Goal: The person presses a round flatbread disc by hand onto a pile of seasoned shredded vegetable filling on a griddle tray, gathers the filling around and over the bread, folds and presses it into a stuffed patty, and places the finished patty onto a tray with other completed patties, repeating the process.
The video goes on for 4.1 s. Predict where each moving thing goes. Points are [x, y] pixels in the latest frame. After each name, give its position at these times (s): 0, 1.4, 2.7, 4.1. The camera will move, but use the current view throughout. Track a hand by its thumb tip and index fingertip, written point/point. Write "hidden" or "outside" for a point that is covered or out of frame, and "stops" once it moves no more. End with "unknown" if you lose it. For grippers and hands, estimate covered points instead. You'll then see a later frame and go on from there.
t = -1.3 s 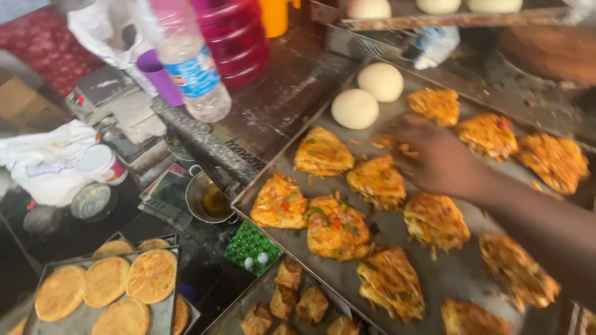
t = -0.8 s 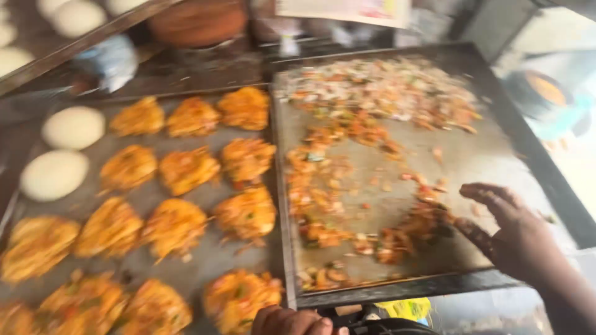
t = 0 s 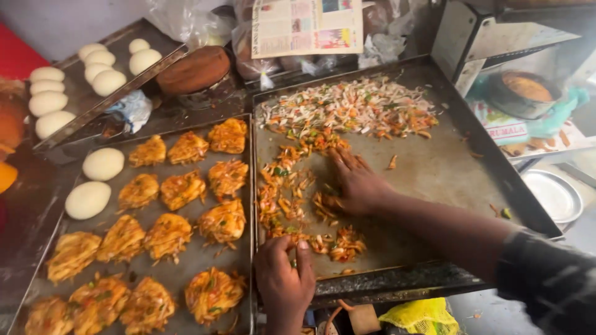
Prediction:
orange seasoned shredded vegetable filling: [307, 195] [343, 229] stops
left hand: [303, 244]/[289, 240] [335, 271]/[326, 262] [329, 268]/[320, 262] [341, 274]/[328, 275]
right hand: [320, 200]/[335, 162] [326, 167]/[334, 145] [371, 250]/[352, 193] [361, 202]/[363, 163]

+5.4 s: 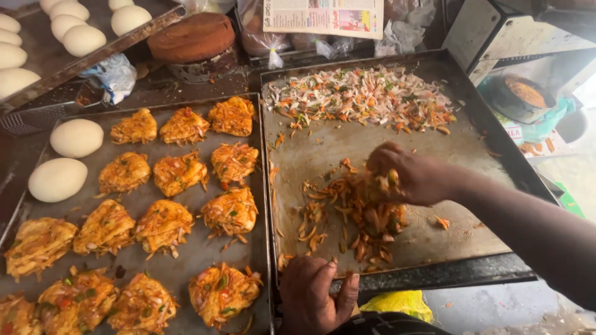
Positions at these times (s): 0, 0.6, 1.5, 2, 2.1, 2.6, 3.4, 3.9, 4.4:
orange seasoned shredded vegetable filling: [363, 207] [342, 227] [326, 211] [319, 201] [324, 187] [352, 190] [323, 229] [335, 204] [327, 211]
left hand: [355, 278]/[332, 263] [348, 276]/[328, 264] [351, 271]/[333, 265] [350, 278]/[332, 267] [349, 279]/[331, 268] [347, 281]/[328, 269] [343, 280]/[329, 271] [340, 277]/[329, 270] [343, 281]/[331, 273]
right hand: [377, 200]/[371, 168] [388, 186]/[383, 146] [318, 179]/[319, 162] [324, 253]/[304, 246] [339, 213]/[327, 208] [328, 167]/[323, 140] [350, 266]/[314, 230] [341, 167]/[341, 171] [353, 235]/[334, 177]

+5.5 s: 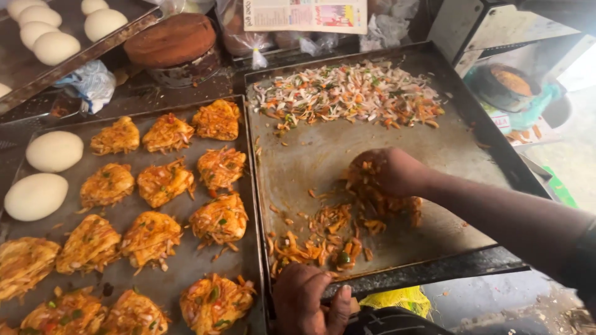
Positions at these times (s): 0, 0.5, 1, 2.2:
orange seasoned shredded vegetable filling: [349, 219] [358, 212] [317, 236] [333, 232]
left hand: [347, 289]/[328, 277] [345, 292]/[327, 278] [351, 311]/[325, 281] [338, 300]/[316, 275]
right hand: [379, 185]/[364, 171] [400, 206]/[371, 160] [338, 281]/[314, 272] [344, 242]/[313, 217]

